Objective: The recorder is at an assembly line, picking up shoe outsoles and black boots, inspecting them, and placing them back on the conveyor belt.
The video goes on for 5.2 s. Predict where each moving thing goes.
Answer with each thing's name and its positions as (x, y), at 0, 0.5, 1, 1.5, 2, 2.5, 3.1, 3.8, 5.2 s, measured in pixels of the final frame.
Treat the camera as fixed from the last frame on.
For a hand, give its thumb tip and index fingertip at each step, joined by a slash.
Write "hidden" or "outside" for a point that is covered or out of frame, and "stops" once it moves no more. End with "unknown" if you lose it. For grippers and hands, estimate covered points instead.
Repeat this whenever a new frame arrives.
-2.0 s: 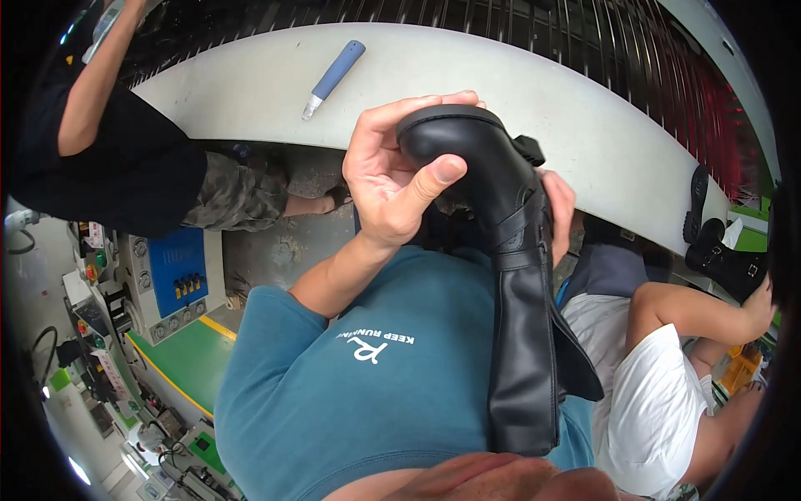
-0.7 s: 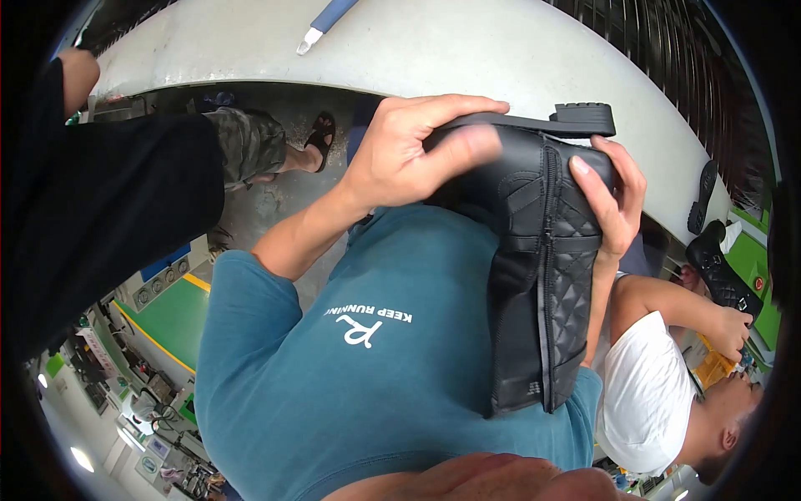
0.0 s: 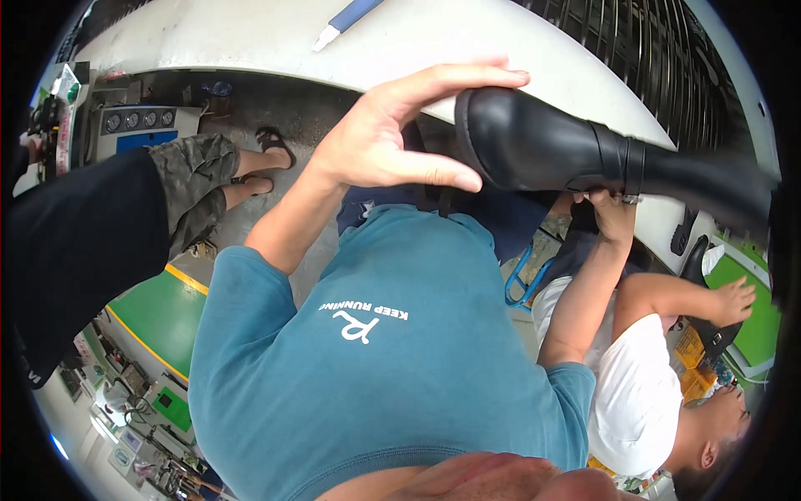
black quilted boot with sole: (607, 160) (527, 81) (521, 83) (573, 122) (525, 61) (515, 41) (518, 51) (490, 86) (493, 83)
left hand: (469, 200)/(512, 79) (498, 149)/(491, 86) (489, 147)/(472, 84) (489, 212)/(511, 108) (524, 116)/(583, 52) (540, 96)/(554, 26) (540, 110)/(566, 46) (466, 80)/(492, 91) (476, 133)/(486, 86)
right hand: (583, 188)/(585, 143) (527, 159)/(555, 118) (490, 152)/(536, 110) (596, 150)/(579, 120) (569, 127)/(611, 77) (652, 108)/(612, 64) (652, 122)/(615, 72) (524, 166)/(561, 126) (528, 164)/(559, 93)

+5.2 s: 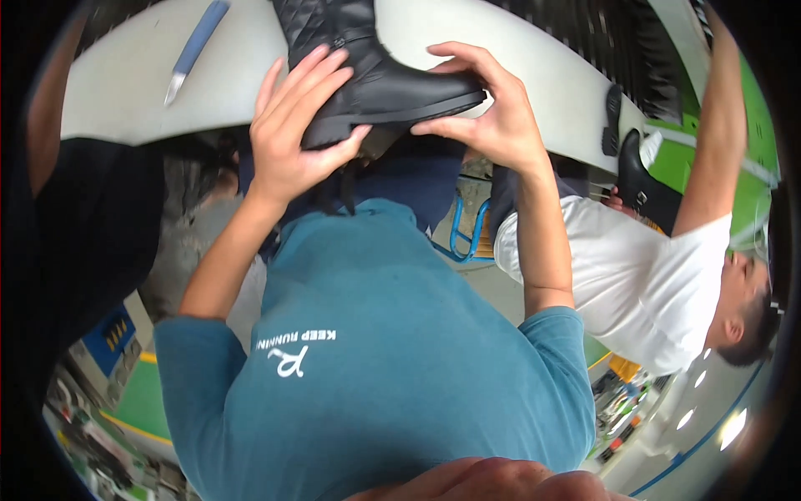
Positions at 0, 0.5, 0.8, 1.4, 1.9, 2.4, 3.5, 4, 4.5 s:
black quilted boot with sole: (357, 63) (342, 44) (327, 42) (324, 43) (328, 11) (138, 90) hidden hidden hidden
black rubber outsole: hidden hidden hidden hidden (641, 129) (641, 129) (641, 129) (609, 117) (530, 73)
left hand: (357, 120)/(349, 70) (326, 115)/(250, 67) (315, 116)/(296, 75) (324, 104)/(314, 70) (315, 128)/(311, 104) (278, 120)/(227, 58) unknown
right hand: (422, 131)/(434, 47) (395, 124)/(408, 75) (357, 107)/(356, 77) (350, 107)/(352, 62) (333, 59)/(340, 26) (312, 220)/(292, 53) (557, 137)/(592, 147) (568, 120)/(602, 122) (471, 101)/(512, 79)

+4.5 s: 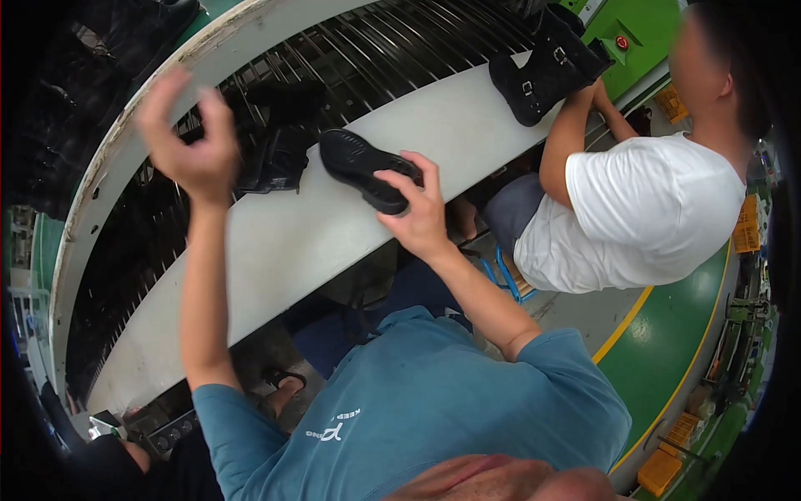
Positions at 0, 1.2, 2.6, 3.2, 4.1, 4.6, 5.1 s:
black buckled boot: (548, 73) (409, 157) (401, 232) (410, 137) (382, 155) (392, 160) (404, 149)
black rubber outsole: (369, 169) (320, 206) (321, 201) (321, 201) (321, 201) (318, 207) (315, 206)
left hand: (210, 88)/(185, 73) (355, 254)/(352, 211) (401, 251)/(363, 173) outside (325, 204)/(313, 177) (353, 237)/(326, 210) (339, 246)/(329, 217)
right hand: (382, 210)/(381, 175) (440, 193)/(437, 172) (417, 223)/(426, 181) (397, 188)/(412, 157) (399, 185)/(413, 155) (398, 195)/(413, 158) (403, 190)/(414, 160)

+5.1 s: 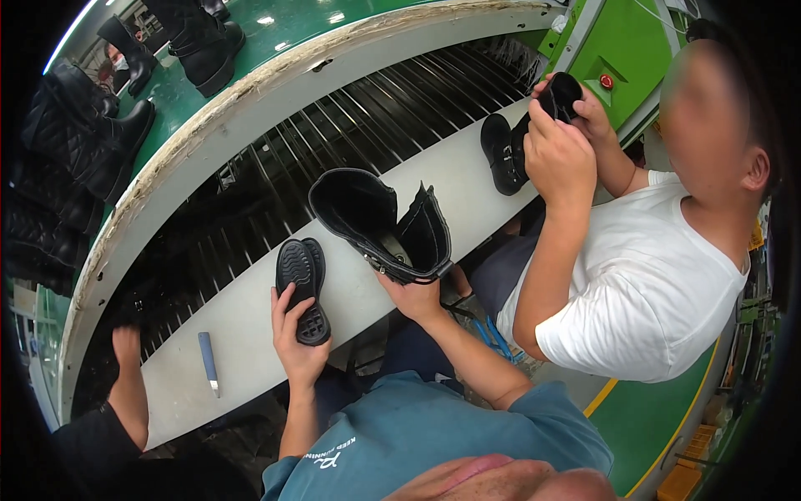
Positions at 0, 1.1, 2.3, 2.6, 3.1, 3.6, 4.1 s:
black buckled boot: (382, 232) (385, 225) (444, 200) (436, 202) (443, 202) (438, 201) (405, 220)
black rubber outsole: (300, 291) (271, 309) (256, 310) (249, 313) (248, 315) (238, 314) (247, 320)
black rubber outsole: hidden hidden (273, 328) (273, 328) (273, 328) (273, 328) (302, 309)
left hand: (324, 327)/(313, 302) (300, 339)/(280, 321) (279, 346)/(217, 327) (279, 352)/(211, 341) (279, 357)/(211, 348) (259, 339)/(229, 327) (334, 352)/(311, 318)
right hand: (382, 272)/(392, 243) (490, 41)/(517, 16) (442, 233)/(446, 209) (439, 231)/(444, 206) (445, 236)/(448, 212) (437, 238)/(439, 213) (418, 244)/(419, 225)

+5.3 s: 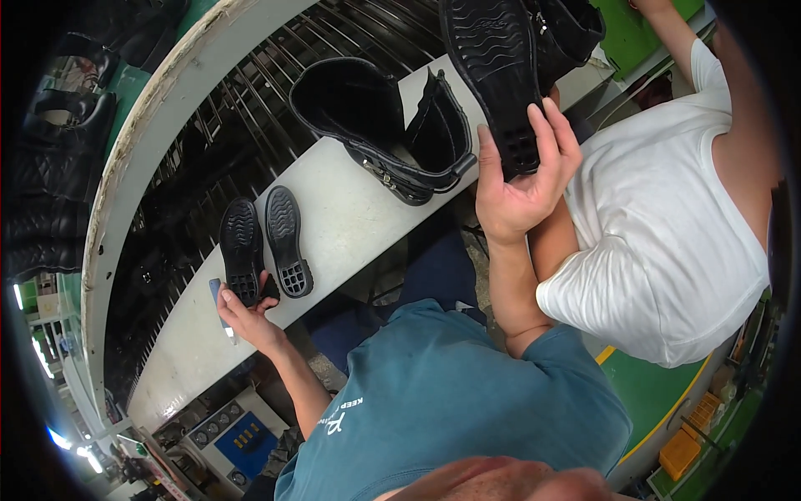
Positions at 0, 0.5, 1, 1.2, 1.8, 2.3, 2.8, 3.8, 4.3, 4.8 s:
black buckled boot: (382, 135) (382, 135) (382, 135) (382, 135) (380, 141) (392, 136) (385, 147) (205, 272) (307, 369) (317, 412)
black rubber outsole: (242, 250) (249, 248) (249, 248) (249, 248) (256, 244) (224, 253) (203, 297) (203, 336) stops
black rubber outsole: (288, 240) (288, 240) (284, 237) (275, 254) (254, 243) (254, 287) (202, 305) (198, 333) stops
black rubber outsole: (501, 75) (490, 73) (384, 116) (380, 119) (355, 124) (355, 124) (355, 124) (310, 267) (270, 247) (270, 247)
left hand: (223, 292)/(228, 277) (274, 285)/(251, 276) (306, 267)/(278, 253) (297, 285)/(264, 280) (287, 261)/(258, 255) (282, 322)/(266, 335) (226, 326)/(205, 349) (295, 254)/(236, 237) (407, 296)/(375, 267) (349, 256)/(270, 201)
right hand: (480, 128)/(530, 104) (485, 131)/(525, 99) (445, 165)/(433, 138) (446, 169)/(435, 148) (431, 173)/(422, 159) (436, 173)/(425, 154) (433, 171)/(422, 156) (321, 266)/(303, 243) (360, 256)/(338, 247) (386, 225)/(337, 239)

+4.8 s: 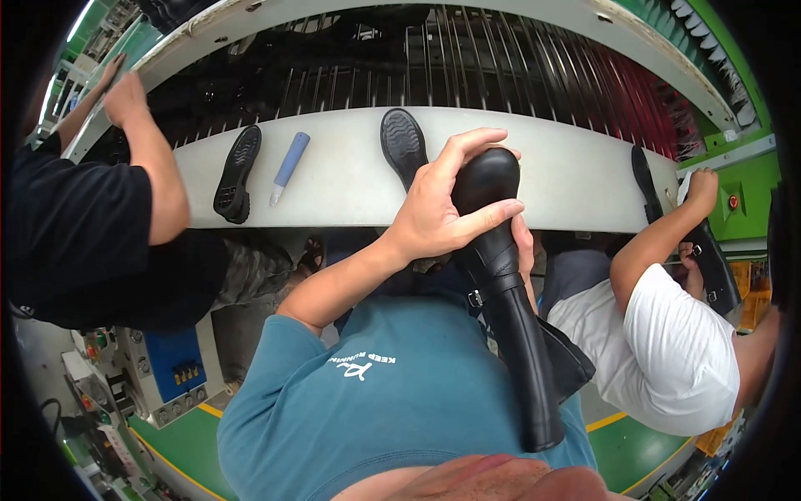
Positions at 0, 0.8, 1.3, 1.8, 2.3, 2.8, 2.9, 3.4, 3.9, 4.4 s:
black buckled boot: (503, 288) (495, 307) (499, 318) (500, 294) (477, 281) (479, 285) (480, 285) (477, 287) (468, 298) (458, 302)
black rubber outsole: (405, 150) (405, 150) (413, 166) (433, 159) (426, 153) (428, 153) (429, 154) (429, 157) (421, 163) (414, 186)
left hand: (509, 209)/(495, 128) (488, 200)/(497, 198) (402, 129)/(386, 109) (430, 113)/(437, 95) (458, 172)/(458, 118) (468, 176)/(466, 124) (468, 177)/(467, 125) (467, 189)/(462, 134) (458, 202)/(440, 142) (420, 213)/(386, 167)
right hand: (525, 212)/(466, 193) (495, 235)/(437, 241) (489, 247)/(443, 258) (510, 218)/(450, 217) (496, 209)/(435, 202) (497, 210)/(439, 201) (498, 211)/(440, 202) (488, 223)/(439, 200) (470, 233)/(433, 209) (462, 266)/(467, 233)

